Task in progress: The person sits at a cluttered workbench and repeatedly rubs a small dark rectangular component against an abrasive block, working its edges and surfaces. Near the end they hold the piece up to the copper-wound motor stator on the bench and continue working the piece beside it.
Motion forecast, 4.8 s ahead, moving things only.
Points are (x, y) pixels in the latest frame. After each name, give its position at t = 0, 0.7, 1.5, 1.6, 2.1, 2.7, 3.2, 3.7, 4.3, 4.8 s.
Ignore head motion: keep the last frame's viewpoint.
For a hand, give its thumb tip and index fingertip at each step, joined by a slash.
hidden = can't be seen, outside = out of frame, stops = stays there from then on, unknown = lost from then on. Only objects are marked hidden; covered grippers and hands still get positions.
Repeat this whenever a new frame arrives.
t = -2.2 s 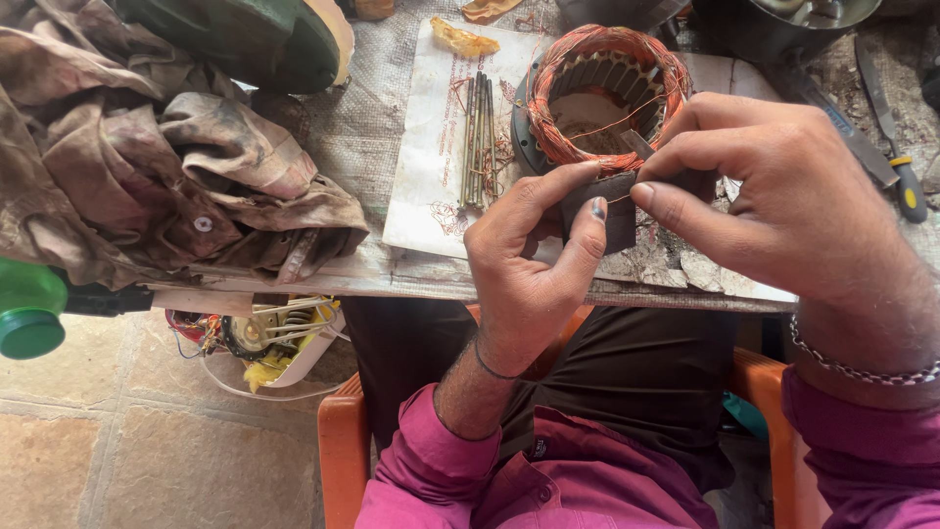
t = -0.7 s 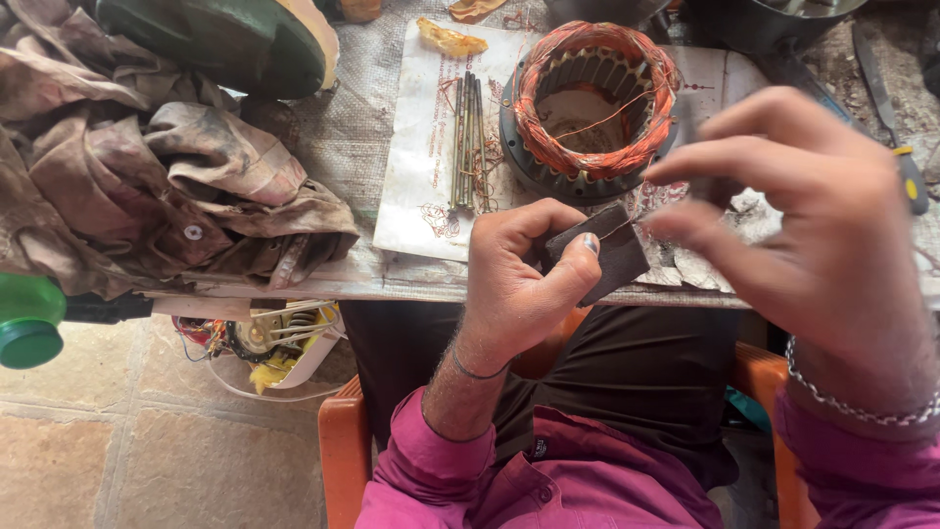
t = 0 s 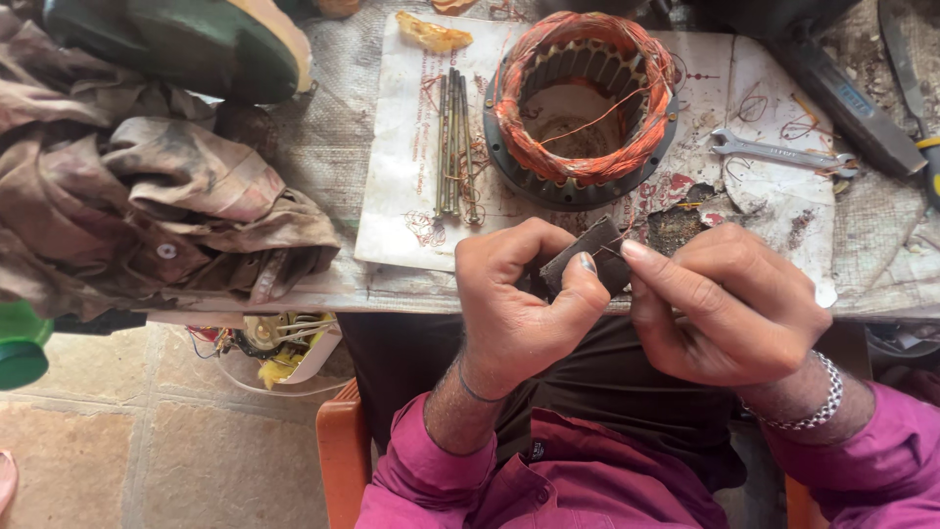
left hand: (588, 260)/(576, 263) (583, 252)/(570, 259) (580, 250)/(566, 260) (580, 252)/(570, 259) (580, 253)/(567, 259) (578, 254)/(566, 257) (576, 254)/(564, 260) stops
right hand: (649, 260)/(636, 241) (629, 263)/(624, 237) (632, 269)/(621, 246) (628, 263)/(621, 240) (632, 259)/(629, 236) (631, 255)/(634, 236) (623, 276)/(613, 248) (627, 258)/(621, 238) (625, 255)/(624, 235) (611, 282)/(600, 261)

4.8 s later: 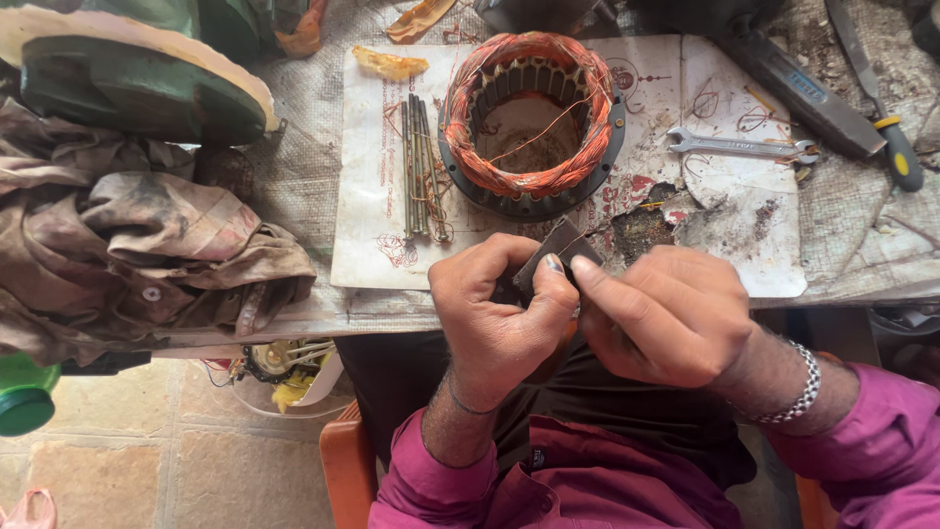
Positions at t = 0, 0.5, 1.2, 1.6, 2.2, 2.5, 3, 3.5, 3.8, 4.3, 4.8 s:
right hand: (597, 284)/(581, 265) (605, 257)/(600, 238) (604, 287)/(583, 264) (609, 280)/(589, 256) (608, 269)/(598, 238) (606, 284)/(588, 265) (605, 257)/(603, 238) (609, 283)/(588, 260) (605, 267)/(594, 246) (607, 267)/(600, 243) (604, 280)/(585, 264)

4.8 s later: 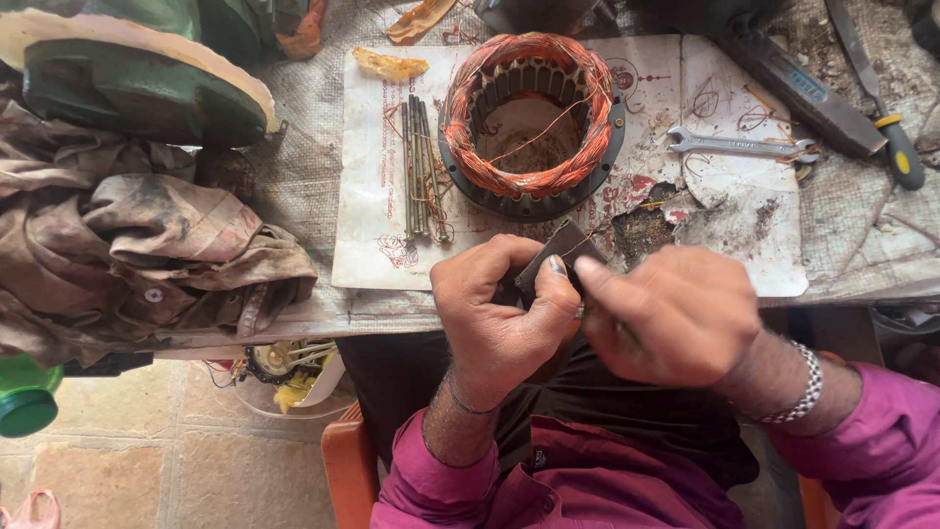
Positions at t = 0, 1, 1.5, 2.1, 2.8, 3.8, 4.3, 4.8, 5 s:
dark rectangular abrasive block: (560, 259) (557, 260) (557, 263) (568, 272) (571, 270) (584, 271) (591, 258) (593, 266) (591, 267)
short thin copper wire: (577, 245) (574, 247) (573, 249) (586, 259) hidden (592, 252) (599, 246) (596, 251) (592, 254)
left hand: (555, 265)/(551, 269) (552, 265)/(545, 268) (547, 265)/(537, 274) (564, 270)/(556, 270) (589, 266)/(581, 258) (579, 270)/(553, 187) (588, 273)/(574, 223) (579, 273)/(570, 219) (576, 274)/(557, 218)
right hand: (605, 280)/(586, 264) (608, 284)/(590, 262) (609, 268)/(601, 247) (614, 236)/(621, 218) (618, 234)/(623, 211) (617, 232)/(625, 210) (628, 222)/(637, 205) (610, 227)/(628, 208) (612, 232)/(630, 214)

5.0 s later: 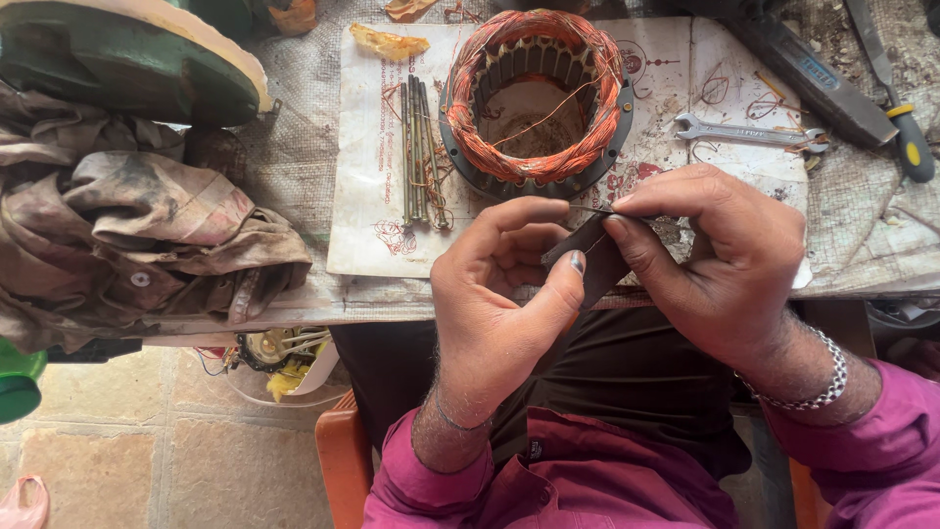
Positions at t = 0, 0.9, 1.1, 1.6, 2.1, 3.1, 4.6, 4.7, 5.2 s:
dark rectangular abrasive block: (592, 257) (572, 266) (570, 264) (573, 261) (576, 260) (580, 262) stops
left hand: (577, 263)/(558, 207) (561, 260)/(551, 214) (563, 262)/(554, 214) (564, 257)/(555, 211) (568, 258)/(555, 213) (569, 265)/(576, 235) (573, 269)/(591, 222) stops
right hand: (614, 222)/(634, 204) (616, 255)/(611, 243) (616, 262)/(607, 247) (609, 269)/(606, 255) (616, 262)/(614, 251) (616, 247)/(628, 238) (622, 257)/(607, 245) (625, 256)/(610, 238) (621, 242)/(612, 226)

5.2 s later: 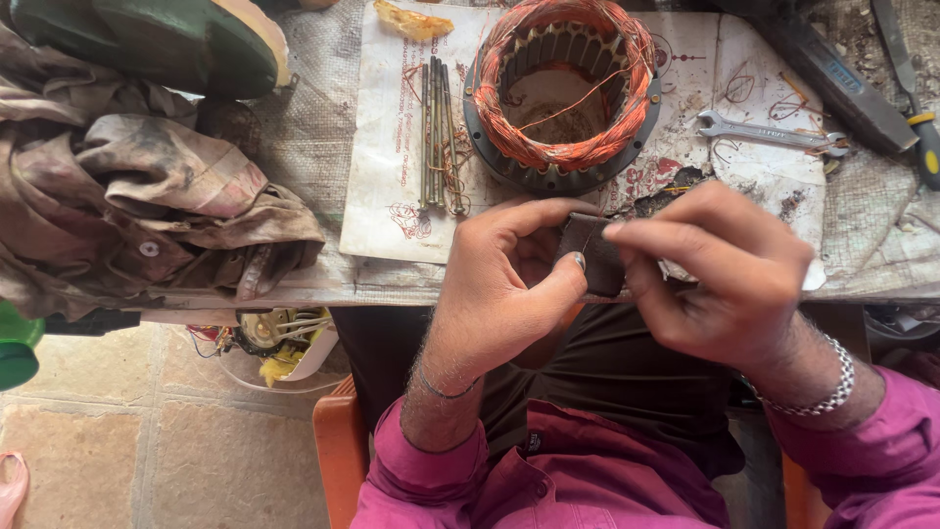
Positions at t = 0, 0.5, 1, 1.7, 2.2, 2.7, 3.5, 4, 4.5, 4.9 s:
right hand: (630, 239)/(624, 222) (641, 229)/(633, 213) (640, 234)/(633, 219) (638, 231)/(629, 216) (635, 251)/(618, 230) (622, 250)/(610, 233) (629, 254)/(616, 237) (621, 245)/(624, 221) (619, 254)/(617, 235) (618, 241)/(626, 218)

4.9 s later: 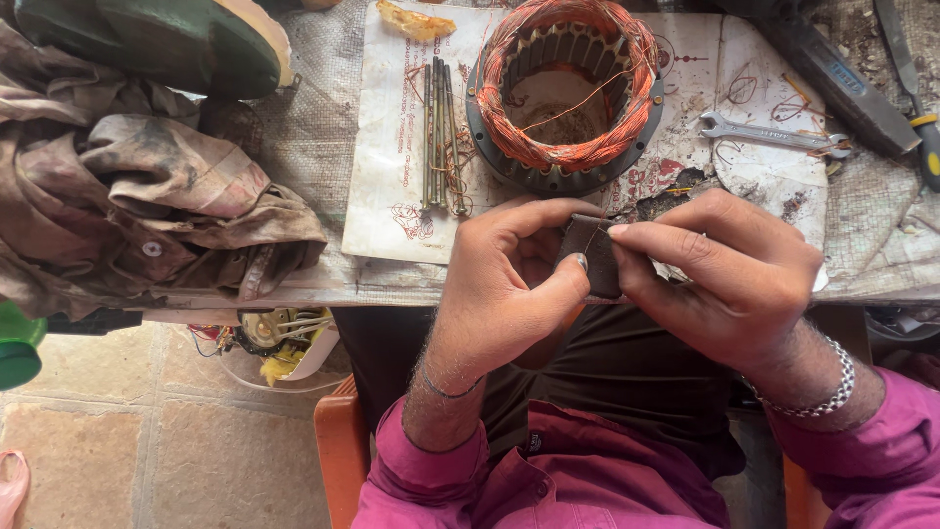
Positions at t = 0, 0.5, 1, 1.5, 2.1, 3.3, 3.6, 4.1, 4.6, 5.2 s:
right hand: (619, 242)/(627, 219) (606, 273)/(608, 247) (619, 255)/(621, 231) (608, 267)/(605, 244) (617, 262)/(617, 242) (625, 233)/(629, 213) (608, 271)/(609, 245) (623, 236)/(627, 216) (620, 247)/(618, 227) (622, 242)/(622, 219)

